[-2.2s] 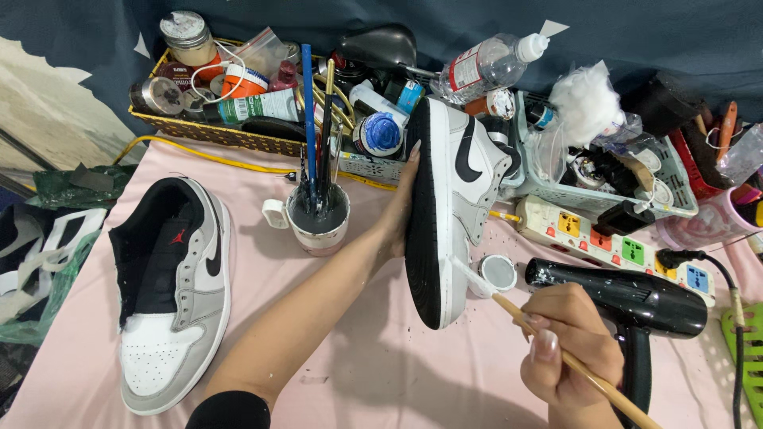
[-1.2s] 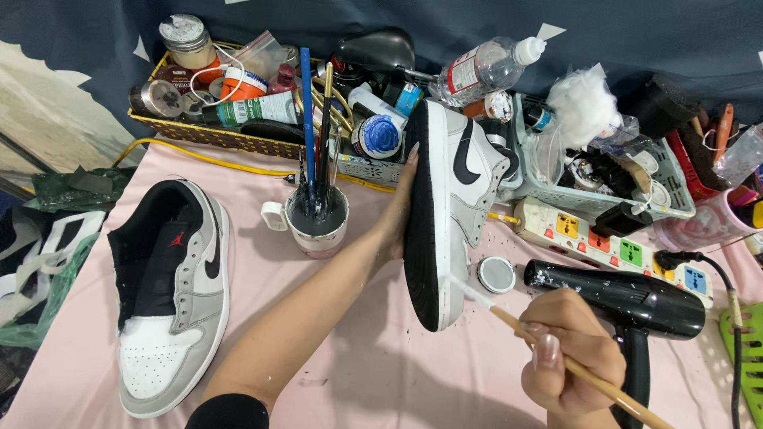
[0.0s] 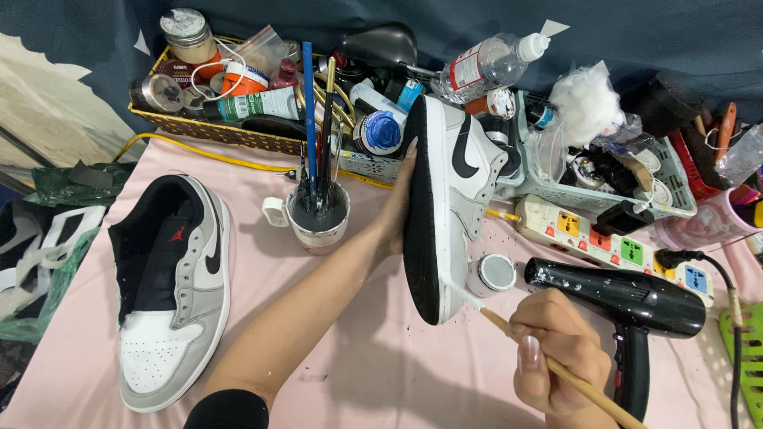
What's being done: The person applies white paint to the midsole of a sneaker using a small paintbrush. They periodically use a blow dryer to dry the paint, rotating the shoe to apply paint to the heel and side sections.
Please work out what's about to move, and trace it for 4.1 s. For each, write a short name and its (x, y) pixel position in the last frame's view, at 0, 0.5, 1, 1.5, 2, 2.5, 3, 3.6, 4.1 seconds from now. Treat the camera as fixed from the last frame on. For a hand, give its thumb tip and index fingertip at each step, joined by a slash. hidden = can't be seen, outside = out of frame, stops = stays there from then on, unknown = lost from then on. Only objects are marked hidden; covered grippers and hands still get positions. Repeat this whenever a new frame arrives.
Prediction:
grey and white sneaker with black swoosh: (448, 203) (447, 203) (448, 203) (447, 202) (448, 202) (451, 204) (456, 204) (468, 212) (472, 214)
wooden-handled paintbrush: (546, 357) (544, 352) (545, 352) (549, 362) (547, 361) (562, 352) (566, 363) (599, 363) (561, 355)
left hand: (410, 151)/(450, 171) (408, 150)/(451, 171) (409, 152)/(449, 173) (407, 149)/(448, 167) (408, 151)/(443, 168) (412, 152)/(452, 172) (416, 155)/(444, 169) (437, 162)/(457, 170) (439, 166)/(459, 167)
right hand: (526, 327)/(541, 336) (529, 325)/(540, 328) (540, 330)/(548, 330) (537, 337)/(548, 335) (526, 328)/(537, 333) (549, 325)/(556, 323) (544, 333)/(554, 332) (551, 324)/(560, 334) (553, 337)/(571, 333)

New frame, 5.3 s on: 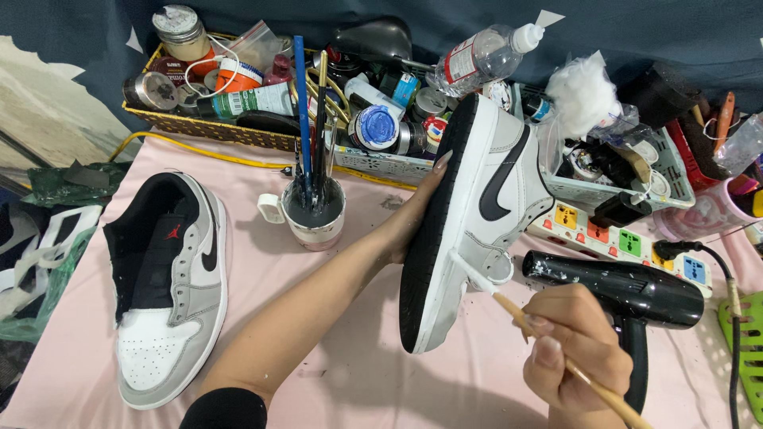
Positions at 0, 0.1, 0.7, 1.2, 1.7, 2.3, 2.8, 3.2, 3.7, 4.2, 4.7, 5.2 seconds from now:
grey and white sneaker with black swoosh: (472, 214) (470, 213) (464, 206) (469, 211) (473, 218) (474, 220) (476, 228) stops
wooden-handled paintbrush: (553, 347) (542, 352) (528, 372) (589, 355) (570, 339) (607, 351) (583, 343) (633, 339) (585, 349) (586, 342) (589, 365) (615, 339)
left hand: (441, 164)/(467, 175) (439, 164)/(464, 171) (428, 156)/(459, 173) (437, 163)/(462, 176) (442, 168)/(459, 165) (448, 173)/(469, 174) (453, 180)/(467, 172) (455, 180)/(470, 171) (461, 188)/(476, 181) (464, 186)/(477, 189) (463, 183)/(475, 183) (463, 181)/(471, 181)
right hand: (550, 329)/(559, 322) (538, 344)/(542, 339) (535, 364)/(549, 362) (552, 316)/(561, 318) (555, 311)/(568, 302) (564, 310)/(569, 317) (549, 297)/(561, 297) (573, 296)/(579, 303) (558, 305)/(568, 309) (582, 316)/(591, 311) (574, 336)/(581, 336) (585, 298)/(598, 303)

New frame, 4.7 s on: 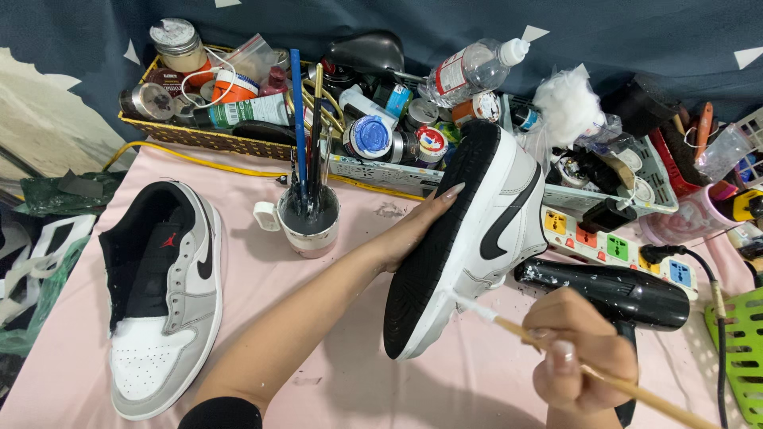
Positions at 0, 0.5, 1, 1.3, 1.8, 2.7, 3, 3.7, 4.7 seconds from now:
wooden-handled paintbrush: (578, 365) (602, 338) (616, 329) (606, 342) (591, 366) (591, 346) (577, 358) (567, 365) (635, 345)
right hand: (562, 337)/(570, 336) (572, 300)/(585, 303) (575, 301)/(583, 306) (592, 313)/(599, 307) (558, 342)/(571, 336) (567, 325)/(582, 321) (552, 341)/(564, 327) (544, 353)/(548, 339) (577, 306)/(585, 312)

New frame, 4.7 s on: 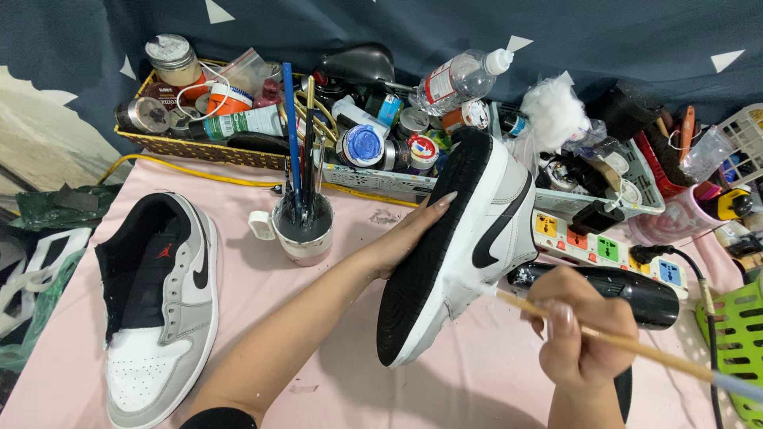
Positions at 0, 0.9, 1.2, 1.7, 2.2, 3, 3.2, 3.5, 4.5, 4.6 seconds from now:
grey and white sneaker with black swoosh: (459, 242) (458, 251) (458, 251) (448, 227) (445, 218) (460, 229) (458, 225) (454, 223) (449, 216) (447, 216)
wooden-handled paintbrush: (620, 341) (646, 328) (570, 345) (644, 328) (586, 355) (572, 329) (560, 344) (535, 350) (505, 358) (502, 358)
left hand: (444, 201)/(458, 193) (450, 206)/(457, 197) (448, 205)/(458, 198) (415, 173)/(440, 179) (402, 170)/(437, 179) (433, 189)/(446, 180) (425, 183)/(439, 176) (420, 178)/(439, 173) (408, 174)/(439, 181) (407, 172)/(439, 180)
right hand: (563, 305)/(571, 310) (578, 270)/(594, 273) (540, 299)/(548, 300) (679, 322)/(670, 319) (597, 335)/(610, 330) (552, 299)/(577, 296) (532, 305)/(548, 302) (521, 313)/(521, 317) (498, 333)/(510, 340) (495, 334)/(505, 344)

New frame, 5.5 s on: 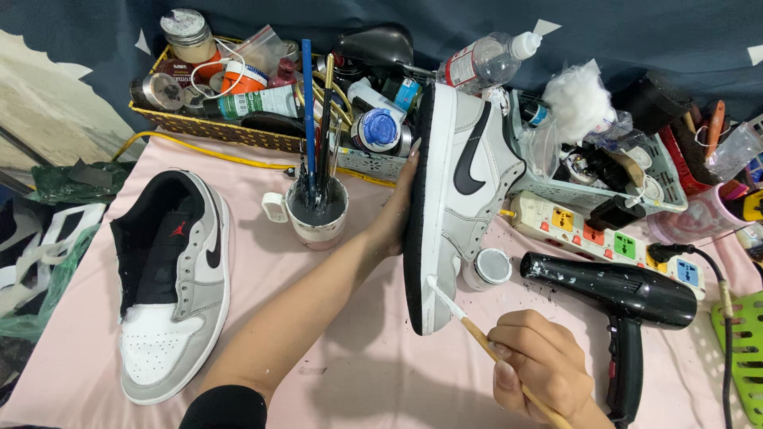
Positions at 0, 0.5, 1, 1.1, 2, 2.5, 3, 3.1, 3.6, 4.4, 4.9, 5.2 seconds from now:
grey and white sneaker with black swoosh: (454, 201) (451, 200) (446, 197) (445, 198) (436, 194) (434, 195) (429, 192) (429, 192) (428, 193) (435, 193) stops
wooden-handled paintbrush: (501, 361) (500, 362) (503, 362) (502, 362) (528, 362) (523, 358) (658, 299) (646, 299) (593, 286) (638, 330) (522, 363) (526, 369)
left hand: (413, 155)/(443, 167) (406, 154)/(443, 169) (403, 150)/(441, 165) (402, 148)/(439, 163) (391, 145)/(430, 156) (389, 146)/(433, 159) (389, 146)/(432, 152) (390, 147)/(433, 153) (391, 147)/(433, 152) (390, 147)/(434, 160) stops
right hand: (498, 347)/(514, 350) (496, 349)/(515, 348) (500, 349)/(517, 351) (499, 350)/(518, 352) (511, 325)/(518, 341) (498, 327)/(514, 324) (584, 275)/(595, 274) (533, 272)/(543, 270) (515, 265)/(526, 267) (598, 293)/(610, 303) (511, 340)/(526, 351) (517, 343)/(527, 358)

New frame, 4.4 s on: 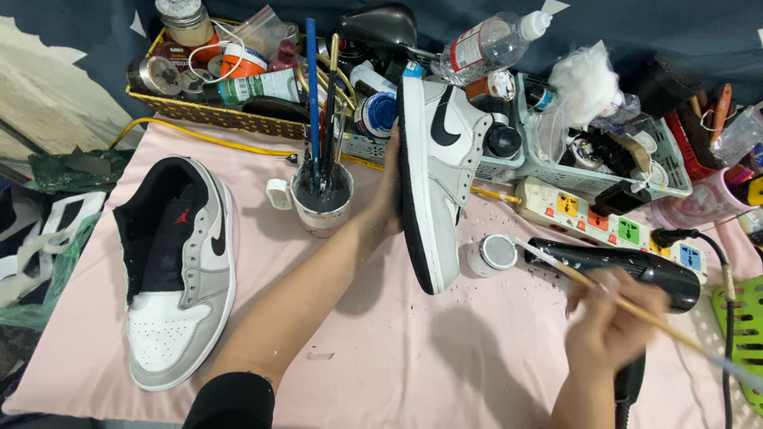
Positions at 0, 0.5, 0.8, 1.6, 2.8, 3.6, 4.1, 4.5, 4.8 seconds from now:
wooden-handled paintbrush: (644, 315) (528, 348) (531, 354) (545, 338) (547, 343) (544, 345) (535, 363) (526, 350) (526, 364)
right hand: (604, 279)/(616, 289) (517, 326)/(532, 337) (522, 329)/(533, 343) (513, 294)/(538, 304) (506, 290)/(525, 303) (507, 295)/(528, 308) (521, 332)/(541, 342) (509, 315)/(529, 323) (513, 335)/(535, 342)

